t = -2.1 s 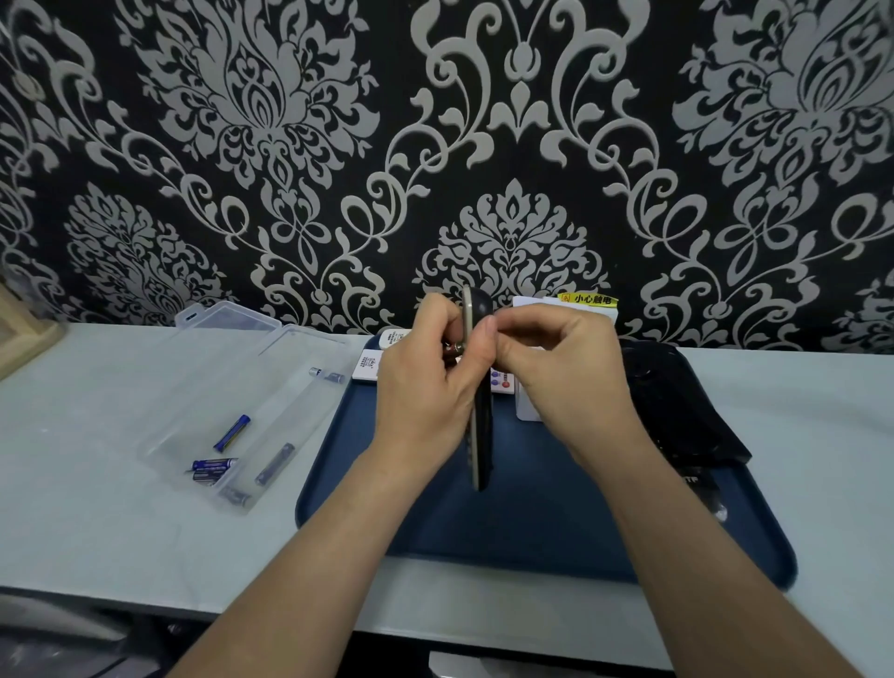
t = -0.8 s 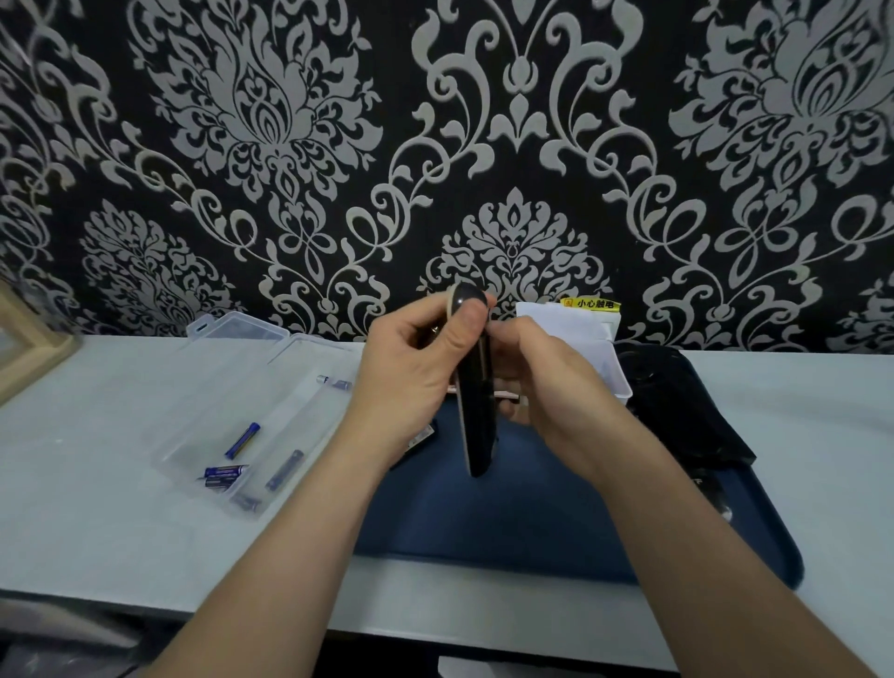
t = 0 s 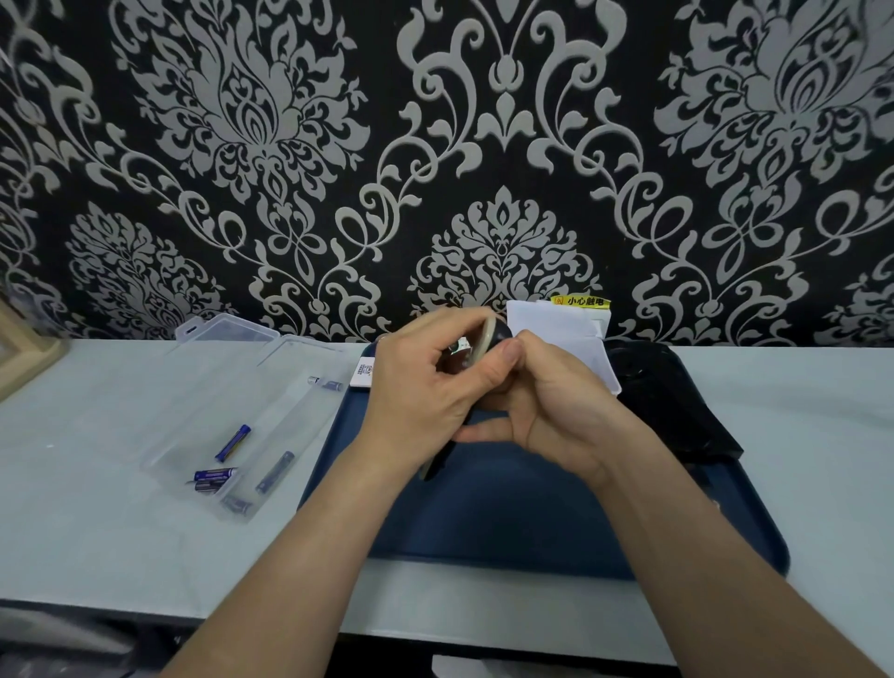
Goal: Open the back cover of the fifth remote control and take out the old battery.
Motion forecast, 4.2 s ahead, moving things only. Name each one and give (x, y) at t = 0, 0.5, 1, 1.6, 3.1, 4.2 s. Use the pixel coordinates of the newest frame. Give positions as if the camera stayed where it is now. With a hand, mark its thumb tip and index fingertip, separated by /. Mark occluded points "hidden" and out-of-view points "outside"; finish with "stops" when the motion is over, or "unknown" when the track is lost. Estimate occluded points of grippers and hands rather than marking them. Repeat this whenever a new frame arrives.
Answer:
rounded black remote control: (469, 377) (451, 387) (473, 359) (472, 363) (479, 358) (601, 346)
pink battery: (458, 347) hidden hidden hidden (397, 304) (474, 331)
pink battery: hidden (463, 354) (473, 332) hidden (458, 307) (511, 349)
left hand: (511, 337)/(510, 323) (467, 285)/(479, 292) (494, 323)/(481, 333) (491, 321)/(478, 322) (439, 277)/(453, 287) (516, 324)/(533, 323)
right hand: (482, 345)/(441, 357) (457, 360)/(434, 352) (464, 353)/(477, 333) (460, 356)/(479, 339) (490, 364)/(505, 305) (619, 327)/(650, 261)

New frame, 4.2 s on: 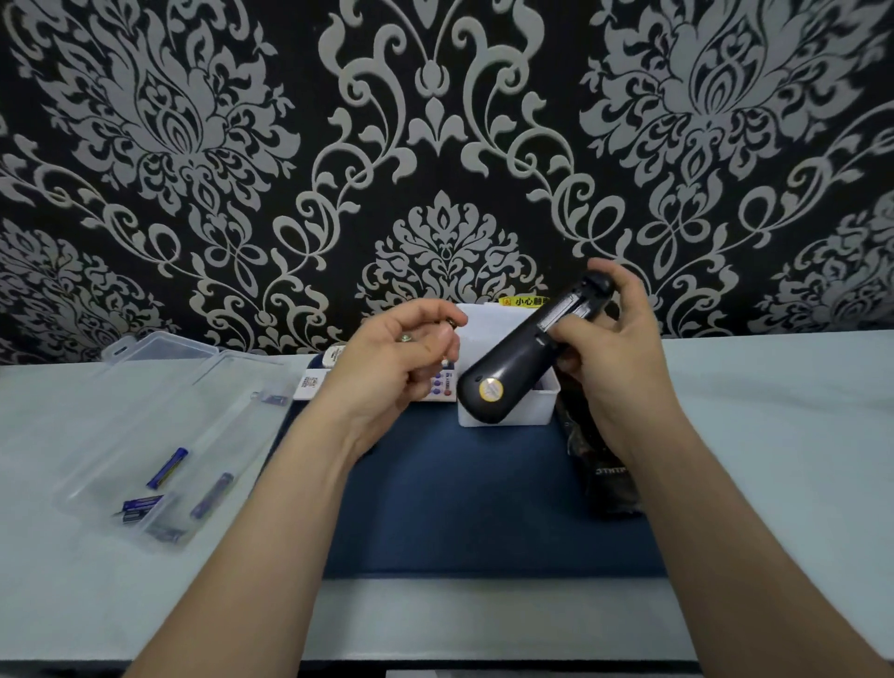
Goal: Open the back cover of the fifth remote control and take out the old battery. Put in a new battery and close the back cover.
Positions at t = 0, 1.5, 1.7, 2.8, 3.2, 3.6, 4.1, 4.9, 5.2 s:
rounded black remote control: (536, 347) (304, 387) (324, 357) (317, 353) (296, 358) (253, 370) (257, 356) (272, 347) (255, 348)
blue and yellow battery: (168, 467) hidden hidden (277, 412) (257, 412) (203, 430) (205, 423) (224, 408) (217, 415)
blue and yellow battery: hidden hidden hidden hidden hidden hidden (171, 450) (165, 462) (163, 467)
dark navy battery: hidden hidden hidden hidden (99, 487) (99, 487) (99, 487) (89, 477) (58, 481)
left hand: (450, 330)/(464, 328) (217, 326)/(226, 312) (162, 460)/(191, 458) (288, 436)/(298, 408) (189, 388)/(197, 391) (162, 504)/(211, 461) (142, 464)/(179, 440) (182, 442)/(210, 407) (141, 464)/(193, 415)
right hand: (552, 327)/(578, 261) (338, 396)/(328, 387) (339, 378)/(323, 375) (282, 400)/(293, 375) (272, 406)/(271, 379) (206, 411)/(224, 383) (213, 405)/(234, 373) (244, 394)/(257, 376) (236, 398)/(246, 380)

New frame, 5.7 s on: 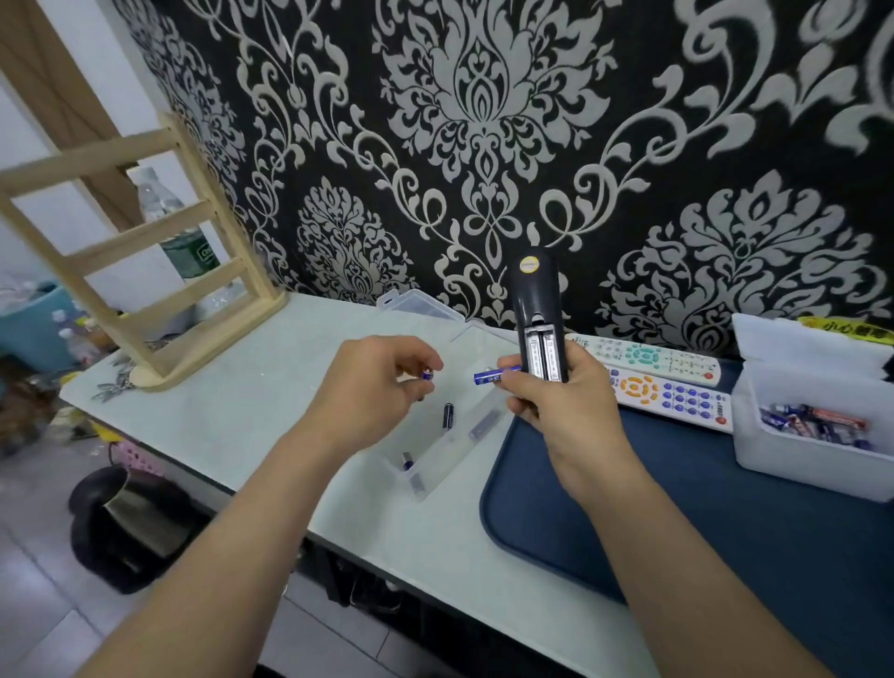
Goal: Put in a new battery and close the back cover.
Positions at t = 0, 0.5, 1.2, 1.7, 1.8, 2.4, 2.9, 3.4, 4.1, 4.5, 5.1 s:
rounded black remote control: (539, 326) (551, 332) (546, 329) (564, 330) (571, 330) (574, 324) (579, 322) (595, 325) (615, 338) (636, 338) (613, 330)
blue and yellow battery: (494, 375) (492, 348) (503, 333) (548, 352) (554, 346) (578, 369) (573, 355) (591, 340) (616, 355) (629, 336) (605, 345)
blue and yellow battery: (423, 375) (464, 369) (488, 349) (497, 339) (495, 333) (505, 341) (514, 348) (521, 356) (592, 307) (650, 341) (620, 344)
left hand: (425, 387)/(442, 373) (467, 366)/(479, 336) (498, 321)/(512, 319) (542, 320)/(560, 319) (545, 316)/(553, 305) (578, 329)/(578, 314) (566, 325)/(575, 321) (528, 384)/(550, 312) (602, 310)/(623, 288) (653, 369)/(675, 340) (642, 369)/(638, 305)
right hand: (501, 375)/(513, 346) (502, 354)/(507, 337) (556, 322)/(517, 336) (576, 328)/(544, 337) (582, 329)/(546, 337) (587, 326)/(554, 336) (576, 336)/(549, 327) (579, 353)/(571, 327) (633, 330)/(594, 332) (639, 353)/(619, 332) (629, 343)/(611, 305)

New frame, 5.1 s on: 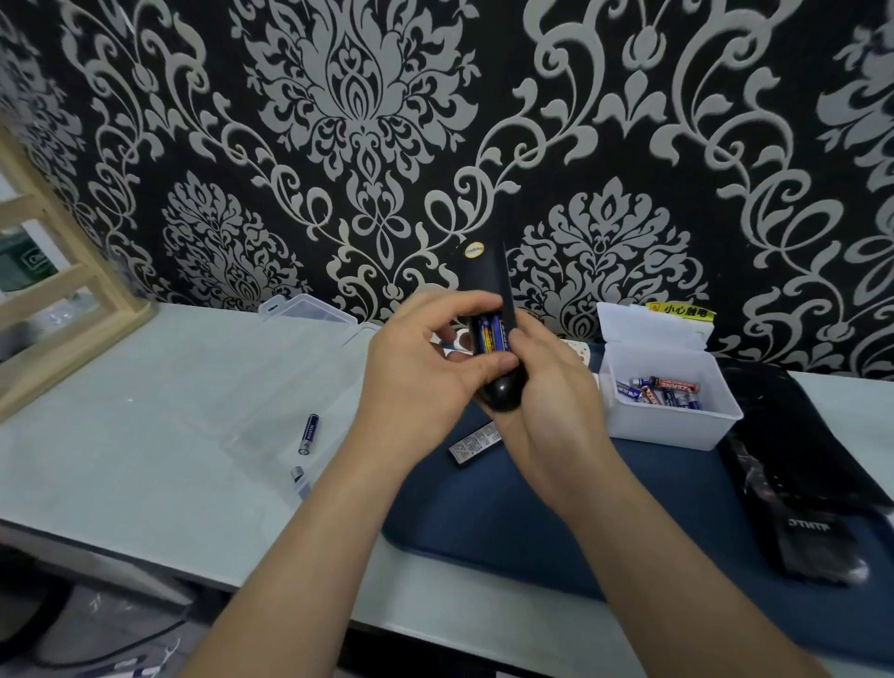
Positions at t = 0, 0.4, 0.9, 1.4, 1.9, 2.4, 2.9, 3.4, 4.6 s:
rounded black remote control: (490, 322) (455, 331) (513, 324) (554, 345) (522, 344) (517, 340) (525, 328) (516, 332) (503, 340)
battery cover with white label: (476, 442) (476, 442) (476, 442) (485, 409) (470, 348) (482, 359) (479, 366) (500, 352) (514, 364)
blue and yellow battery: (485, 337) (456, 343) (518, 342) (553, 362) (524, 363) (519, 353) (522, 354) (514, 343) hidden
blue and yellow battery: (497, 334) (468, 339) (531, 335) (564, 356) (537, 360) (532, 357) (535, 352) (524, 345) hidden
left hand: (515, 356)/(506, 297) (484, 369)/(453, 296) (490, 343)/(505, 356) (502, 422)/(495, 404) (474, 330)/(509, 300) (502, 360)/(499, 331) (489, 361)/(520, 319) (506, 340)/(497, 308) (505, 319)/(510, 331)
right hand: (506, 333)/(489, 299) (475, 337)/(435, 313) (518, 349)/(493, 312) (554, 348)/(538, 327) (535, 346)/(514, 323) (528, 346)/(505, 317) (530, 344)/(511, 310) (519, 349)/(498, 316) (497, 381)/(488, 313)

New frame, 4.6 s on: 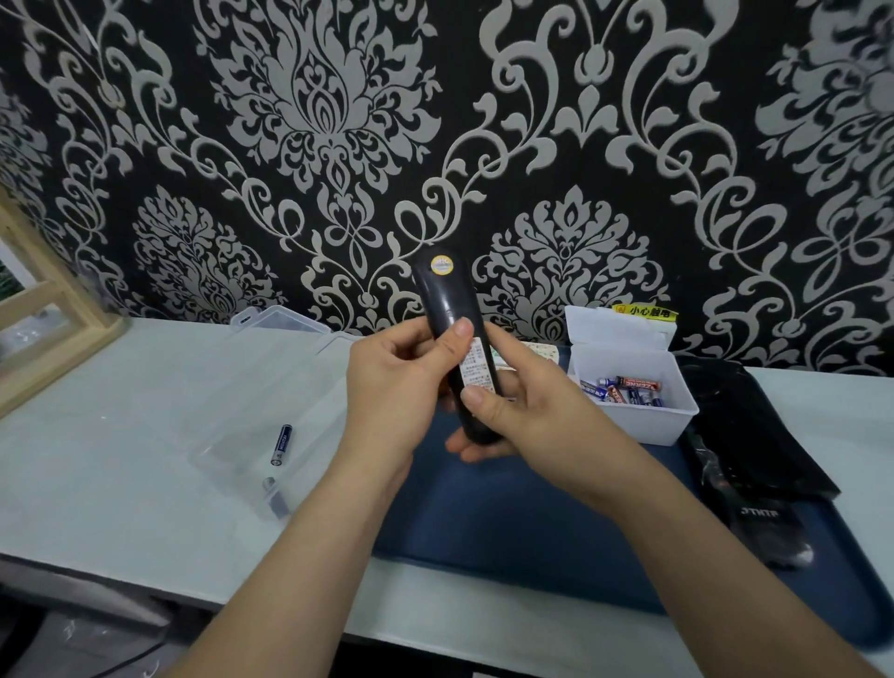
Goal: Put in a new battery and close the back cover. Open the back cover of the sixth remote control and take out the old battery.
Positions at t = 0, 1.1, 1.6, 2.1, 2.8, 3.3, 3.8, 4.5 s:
rounded black remote control: (460, 345) (751, 409) (747, 416) stops
battery cover with white label: (475, 368) (755, 407) (755, 415) (755, 422) stops
white remote control with black back: (479, 379) (479, 379) (479, 379) (475, 445) (443, 367) (453, 355) (457, 341) (497, 346)
plain black battery cover: hidden hidden hidden hidden (452, 431) (460, 412) (467, 402) (490, 404)
left hand: (467, 324)/(473, 336) (629, 412)/(632, 408) (533, 365)/(549, 339) (514, 445)/(472, 427) (430, 354)/(450, 344) (441, 363)/(435, 324) (457, 383)/(456, 340) (521, 439)/(492, 351)
right hand: (460, 385)/(448, 319) (724, 389)/(753, 412) (716, 376)/(735, 397) (545, 401)/(536, 412) (456, 408)/(418, 365) (449, 404)/(422, 364) (457, 364)/(430, 349) (477, 364)/(467, 339)

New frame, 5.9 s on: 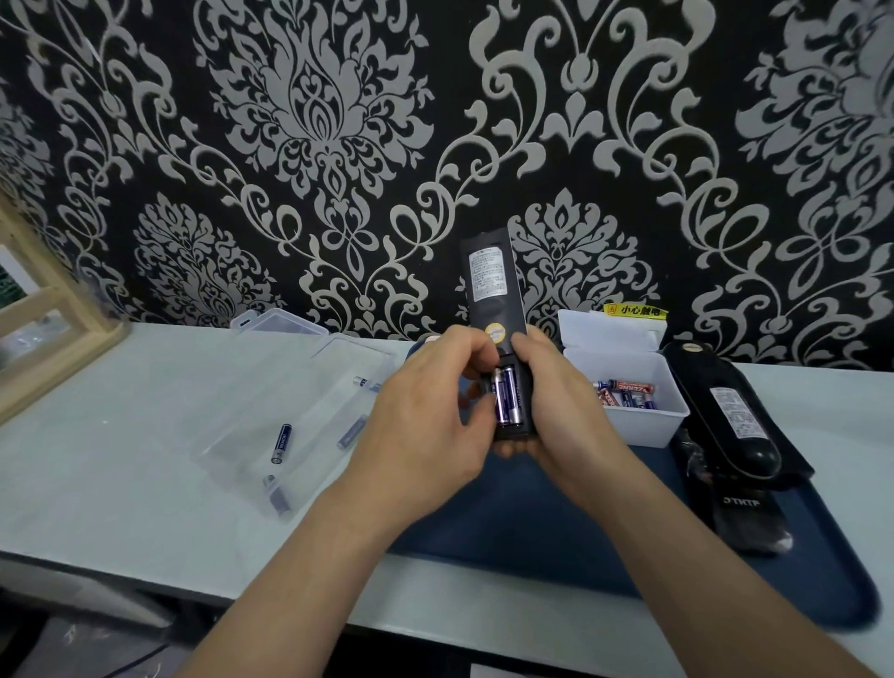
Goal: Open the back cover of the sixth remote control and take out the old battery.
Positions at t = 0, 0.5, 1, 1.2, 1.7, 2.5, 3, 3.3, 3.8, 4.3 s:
white remote control with black back: (496, 335) (478, 337) (511, 329) (518, 327) (508, 333) (486, 351) (515, 338) (548, 319) (700, 287) (561, 299)
purple battery: (500, 397) (495, 400) (441, 392) (420, 389) hidden hidden hidden hidden hidden hidden
purple battery: (513, 396) (513, 390) (514, 385) (517, 381) (514, 388) (514, 394) (515, 398) (504, 337) hidden hidden
left hand: (493, 394)/(498, 360) (488, 369)/(493, 358) (492, 360)/(479, 318) (435, 361)/(442, 329) (518, 417)/(519, 388) (501, 407)/(498, 412) (528, 391)/(547, 370) (481, 333)/(519, 321) (613, 337)/(652, 328) (450, 320)/(488, 320)
right hand: (509, 333)/(482, 348) (492, 340)/(475, 366) (516, 326)/(481, 334) (525, 322)/(483, 334) (520, 317)/(479, 348) (499, 313)/(457, 358) (540, 310)/(487, 340) (573, 295)/(522, 324) (707, 275)/(679, 288) (537, 333)/(538, 312)

